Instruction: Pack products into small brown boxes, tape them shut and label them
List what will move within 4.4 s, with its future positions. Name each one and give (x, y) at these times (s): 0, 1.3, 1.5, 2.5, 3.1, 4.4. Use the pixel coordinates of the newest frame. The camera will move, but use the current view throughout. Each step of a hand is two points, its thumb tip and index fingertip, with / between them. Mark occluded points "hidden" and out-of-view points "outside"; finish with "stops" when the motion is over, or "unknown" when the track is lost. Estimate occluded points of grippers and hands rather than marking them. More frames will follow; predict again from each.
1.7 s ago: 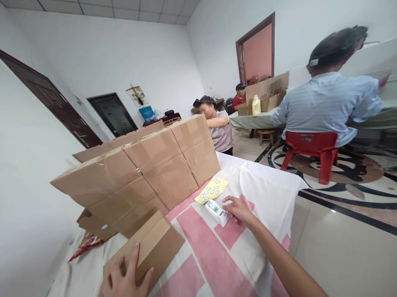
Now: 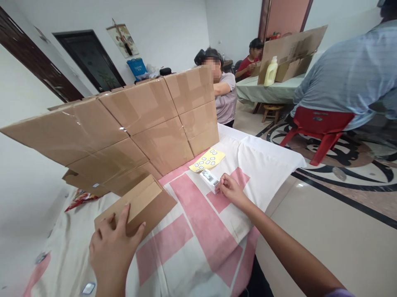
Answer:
right hand: (218, 185)/(224, 185) (217, 188)/(221, 192) (218, 187)/(221, 195) (217, 187)/(223, 196) (217, 190)/(218, 195) (217, 190)/(218, 194)

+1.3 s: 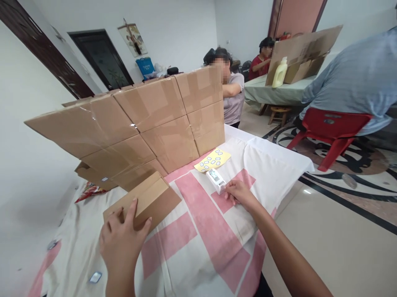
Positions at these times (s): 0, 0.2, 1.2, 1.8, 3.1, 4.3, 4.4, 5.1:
left hand: (145, 215)/(132, 202) (146, 214)/(133, 201) (143, 216)/(132, 202) (142, 216)/(133, 203) (140, 217)/(133, 204) (142, 218)/(132, 204) (142, 217)/(132, 204) (135, 213)/(133, 198)
right hand: (222, 188)/(226, 192) (223, 187)/(226, 195) (222, 187)/(228, 197) (222, 190)/(223, 195) (222, 190)/(223, 194) (225, 192)/(224, 197) (225, 192)/(224, 196) (233, 195)/(233, 202)

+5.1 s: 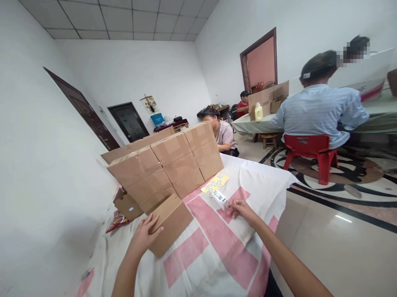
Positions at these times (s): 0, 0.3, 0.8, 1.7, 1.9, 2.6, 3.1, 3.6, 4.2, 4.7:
small brown cardboard box: (169, 224) (170, 224) (178, 225) (188, 235) (186, 234) (186, 234) (188, 234) (187, 234) (182, 227) (178, 223)
left hand: (160, 227)/(157, 217) (163, 228)/(160, 218) (179, 225)/(171, 219) (198, 236)/(187, 226) (199, 237)/(187, 226) (200, 237)/(188, 226) (200, 238)/(188, 226) (192, 238)/(181, 226) (175, 255)/(165, 239) (174, 223)/(173, 218)
right hand: (229, 203)/(232, 210) (230, 202)/(227, 206) (231, 202)/(231, 206) (186, 215)/(190, 218) (185, 218)/(187, 220) (187, 223)/(188, 221) (190, 224)/(194, 220) (223, 217)/(229, 215) (216, 182)/(219, 186) (186, 207)/(185, 209)

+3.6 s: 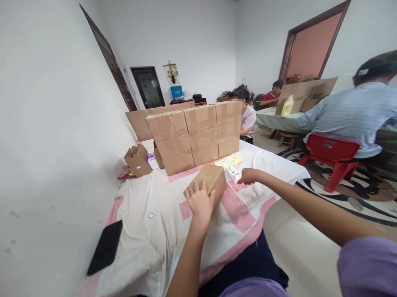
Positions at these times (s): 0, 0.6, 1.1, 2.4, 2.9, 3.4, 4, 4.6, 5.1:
small brown cardboard box: (207, 187) (203, 183) (203, 177) (206, 175) (205, 177) stops
left hand: (211, 191)/(203, 181) (195, 199)/(190, 185) (200, 176)/(199, 173) (199, 172)/(201, 174) (200, 172)/(200, 178) (205, 176)/(200, 177) (204, 180)/(199, 180) (201, 177)/(197, 179) (209, 185)/(199, 177)
right hand: (238, 184)/(245, 184) (235, 158)/(237, 162) (210, 168)/(209, 169) (210, 171)/(209, 172) stops

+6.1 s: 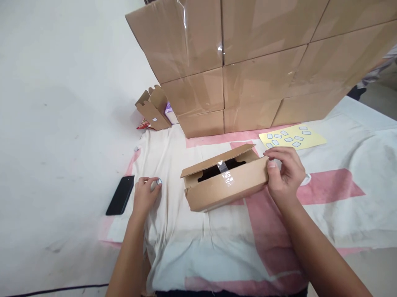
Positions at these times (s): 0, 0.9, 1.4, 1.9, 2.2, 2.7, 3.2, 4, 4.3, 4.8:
small brown cardboard box: (225, 179) (225, 180) (225, 181) (211, 182) (205, 184) (208, 186) (208, 189) (212, 187) (214, 188) (216, 189)
blue-edged white label sticker: (159, 181) (156, 171) (196, 168) (206, 155) (204, 161) (209, 161) stops
strip of clear tape: (226, 173) (226, 173) (226, 173) (223, 172) (217, 166) (218, 162) (218, 163) (216, 169) hidden hidden
left hand: (159, 184)/(158, 180) (153, 172)/(152, 174) (195, 166)/(188, 168) (210, 155)/(209, 154) (208, 162)/(208, 166) (210, 163)/(211, 166) stops
right hand: (268, 162)/(264, 157) (265, 161)/(260, 156) (264, 169)/(250, 167) (228, 173)/(217, 167) (224, 166)/(214, 159) (223, 165)/(216, 157) (222, 167)/(214, 159) (217, 188)/(215, 172) (220, 186)/(215, 169) (222, 187)/(217, 176)

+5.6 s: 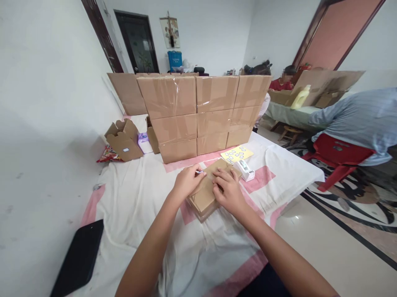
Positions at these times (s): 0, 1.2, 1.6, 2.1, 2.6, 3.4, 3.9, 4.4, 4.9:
small brown cardboard box: (210, 191) (235, 177) (212, 188) (207, 189) stops
blue-edged white label sticker: (200, 172) (246, 164) (240, 170) (222, 183) (221, 183) (223, 183) (222, 182) (227, 183) (228, 181)
left hand: (205, 173)/(203, 175) (233, 183)/(232, 156) (207, 202)/(206, 173) (201, 205)/(199, 174) (201, 205)/(199, 175) unknown
right hand: (216, 184)/(211, 184) (250, 164)/(248, 166) (240, 168)/(239, 172) (224, 184)/(222, 177) (222, 184)/(221, 178) (223, 184)/(222, 178) (224, 184)/(223, 184) (230, 189)/(232, 192) (233, 191)/(237, 194)

